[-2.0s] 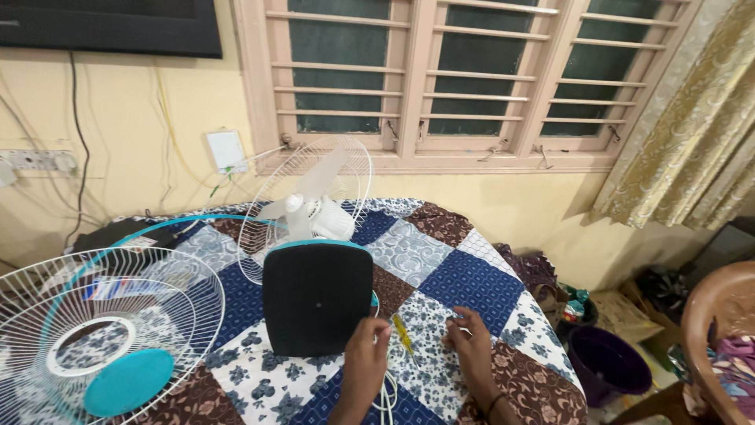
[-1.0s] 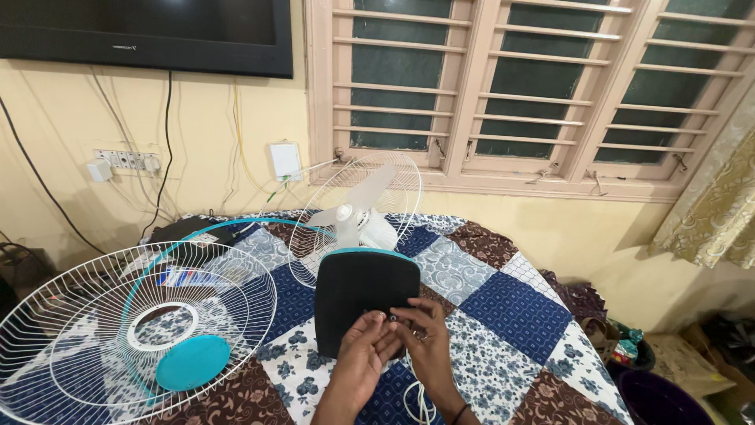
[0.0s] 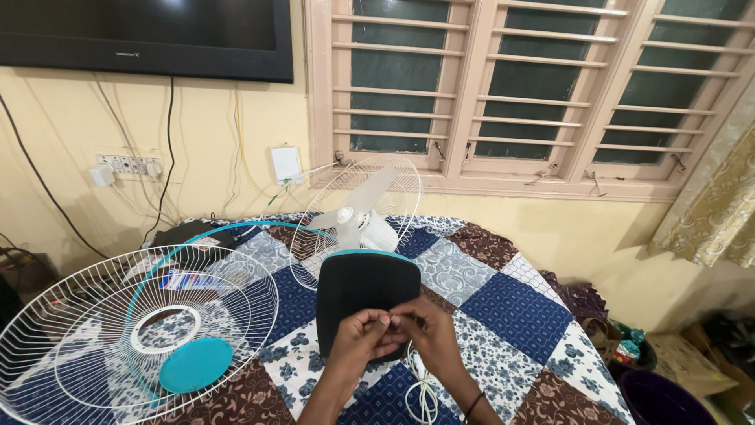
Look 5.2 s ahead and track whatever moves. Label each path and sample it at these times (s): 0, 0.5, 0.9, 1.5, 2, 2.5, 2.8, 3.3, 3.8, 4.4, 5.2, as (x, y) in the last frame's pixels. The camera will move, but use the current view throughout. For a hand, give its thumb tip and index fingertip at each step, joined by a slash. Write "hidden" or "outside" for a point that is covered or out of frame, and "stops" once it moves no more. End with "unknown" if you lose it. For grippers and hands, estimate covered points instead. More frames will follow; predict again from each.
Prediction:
small black rubber foot: (390, 318) (374, 312) (386, 310) (384, 303) (392, 303) (391, 301) (391, 299) (391, 300) (388, 300) (385, 294) (389, 302)
small metal screw: hidden (427, 287) (402, 310) (404, 300) (396, 303) (395, 300) (394, 298) (393, 298) (389, 296) (385, 293) (389, 301)
left hand: (384, 318)/(394, 322) (372, 319)/(367, 300) (386, 320)/(386, 303) (386, 314)/(379, 298) (395, 313)/(387, 300) (396, 311)/(388, 296) (395, 308)/(390, 296) (395, 307)/(388, 296) (395, 308)/(388, 296) (390, 304)/(380, 292) (395, 309)/(386, 296)
right hand: (398, 321)/(392, 315) (432, 298)/(429, 294) (407, 316)/(407, 306) (407, 306)/(407, 296) (400, 310)/(403, 300) (397, 309)/(398, 299) (396, 309)/(397, 300) (394, 302)/(397, 292) (397, 305)/(396, 300) (405, 296)/(409, 282) (397, 310)/(395, 297)

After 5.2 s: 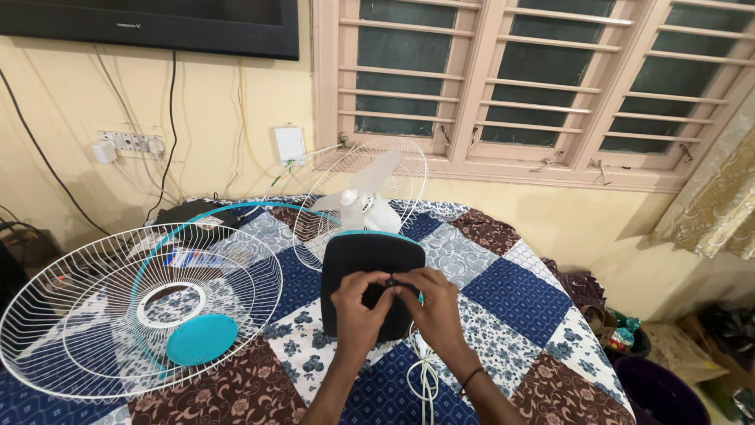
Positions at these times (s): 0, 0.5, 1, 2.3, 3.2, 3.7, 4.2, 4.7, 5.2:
small black rubber foot: (390, 282) (390, 292) (391, 296) hidden (410, 278) (409, 280) (405, 284) (391, 245) (378, 251)
small metal screw: (390, 281) (405, 283) (393, 292) hidden (410, 277) (409, 279) (405, 283) (392, 244) (378, 250)
left hand: (396, 288)/(387, 276) (391, 299)/(386, 285) (391, 306)/(387, 291) (349, 245)/(339, 226) (355, 262)/(346, 254) (354, 256)/(331, 232) (372, 265)/(362, 228) (363, 261)/(349, 227) (363, 260)/(347, 227)
right hand: (398, 290)/(396, 277) (408, 291)/(409, 277) (396, 297)/(397, 287) (423, 287)/(423, 285) (411, 282)/(409, 280) (410, 283)/(410, 282) (409, 289)/(407, 289) (393, 252)/(397, 246) (380, 256)/(383, 250)

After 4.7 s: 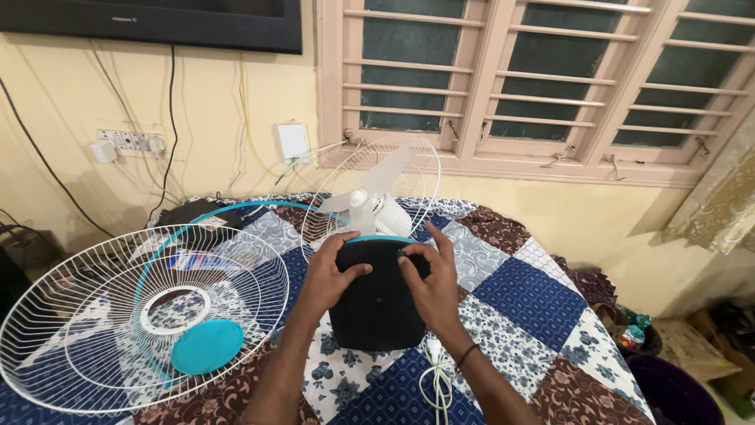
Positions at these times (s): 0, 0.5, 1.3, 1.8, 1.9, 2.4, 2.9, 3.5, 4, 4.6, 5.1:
small black rubber foot: (401, 254) (386, 260) (351, 260) (351, 257) (351, 257) (352, 257) hidden hidden (349, 255) stops
small metal screw: (401, 253) (387, 259) (353, 260) (351, 257) (351, 257) hidden hidden hidden hidden hidden hidden
left hand: (371, 270)/(356, 234) (371, 269)/(354, 235) (362, 264)/(351, 237) (367, 264)/(352, 239) (371, 262)/(354, 238) (360, 258)/(354, 237) (366, 261)/(353, 236) (360, 259)/(357, 232) (363, 263)/(354, 232) (356, 288)/(330, 266) (375, 280)/(364, 258)
right hand: (402, 261)/(407, 255) (389, 266)/(392, 258) (358, 267)/(357, 260) (355, 265)/(357, 257) (354, 265)/(357, 259) (353, 265)/(359, 261) (353, 257)/(380, 235) (358, 260)/(381, 236) (382, 275)/(396, 245) (466, 319)/(473, 306) (467, 332)/(452, 317)

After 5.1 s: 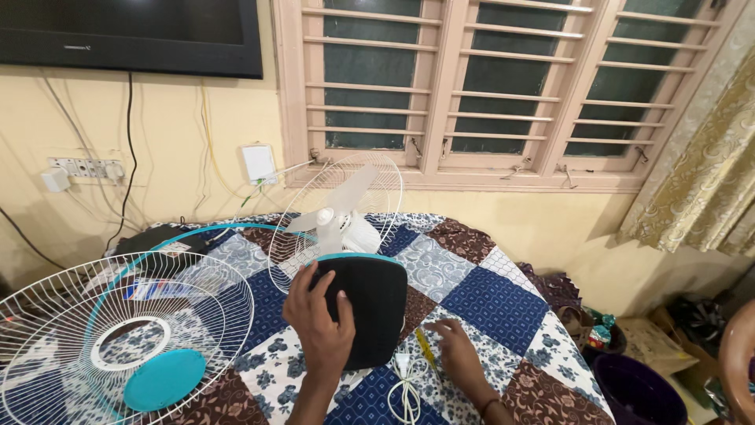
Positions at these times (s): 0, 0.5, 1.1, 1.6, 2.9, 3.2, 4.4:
yellow screwdriver: (426, 348) (421, 346) (438, 324) (375, 328) (334, 302) (323, 302) (317, 291)
left hand: (341, 295)/(328, 274) (328, 293)/(312, 273) (316, 286)/(285, 260) (321, 281)/(320, 236) (324, 281)/(319, 243) (321, 274)/(318, 238) (321, 273)/(318, 239)
right hand: (439, 341)/(424, 327) (426, 345)/(418, 338) (451, 332)/(444, 327) (388, 338)/(385, 325) (345, 313)/(345, 285) (341, 311)/(341, 291) (337, 307)/(335, 285)

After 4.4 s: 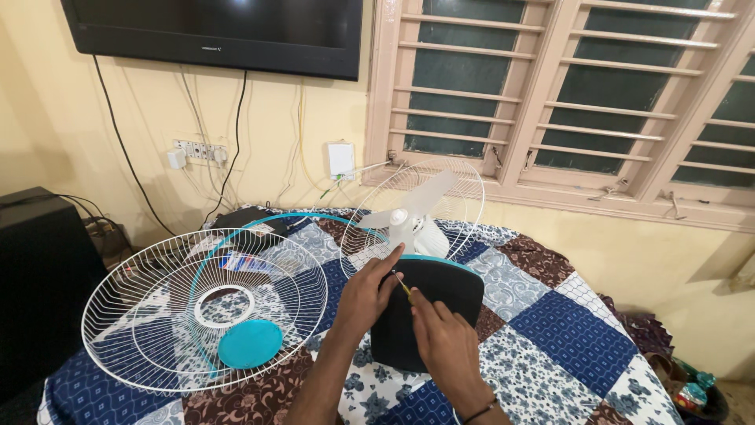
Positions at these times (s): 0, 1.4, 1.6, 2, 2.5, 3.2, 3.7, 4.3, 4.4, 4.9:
yellow screwdriver: (409, 294) (416, 298) (413, 296) (412, 292) (410, 290) (422, 306) (410, 297) (410, 297) (410, 297) (419, 303)
right hand: (414, 313)/(415, 291) (423, 316)/(421, 290) (423, 318)/(418, 291) (422, 315)/(417, 289) (419, 311)/(416, 285) (436, 307)/(419, 312) (417, 319)/(414, 293) (415, 311)/(416, 292) (413, 306)/(416, 292) (430, 303)/(416, 309)

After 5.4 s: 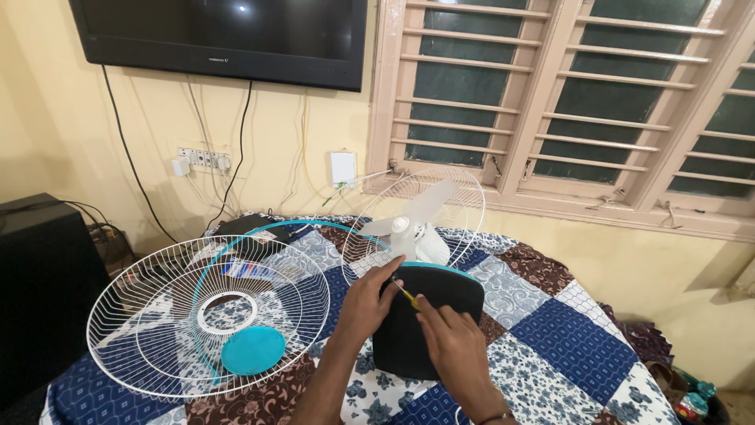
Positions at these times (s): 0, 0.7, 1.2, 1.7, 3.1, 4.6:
yellow screwdriver: (415, 303) (414, 300) (413, 303) (433, 308) (414, 299) (444, 327)
right hand: (420, 321)/(421, 297) (420, 314)/(420, 292) (419, 305)/(418, 304) (447, 317)/(438, 316) (425, 324)/(421, 295) (460, 335)/(443, 338)

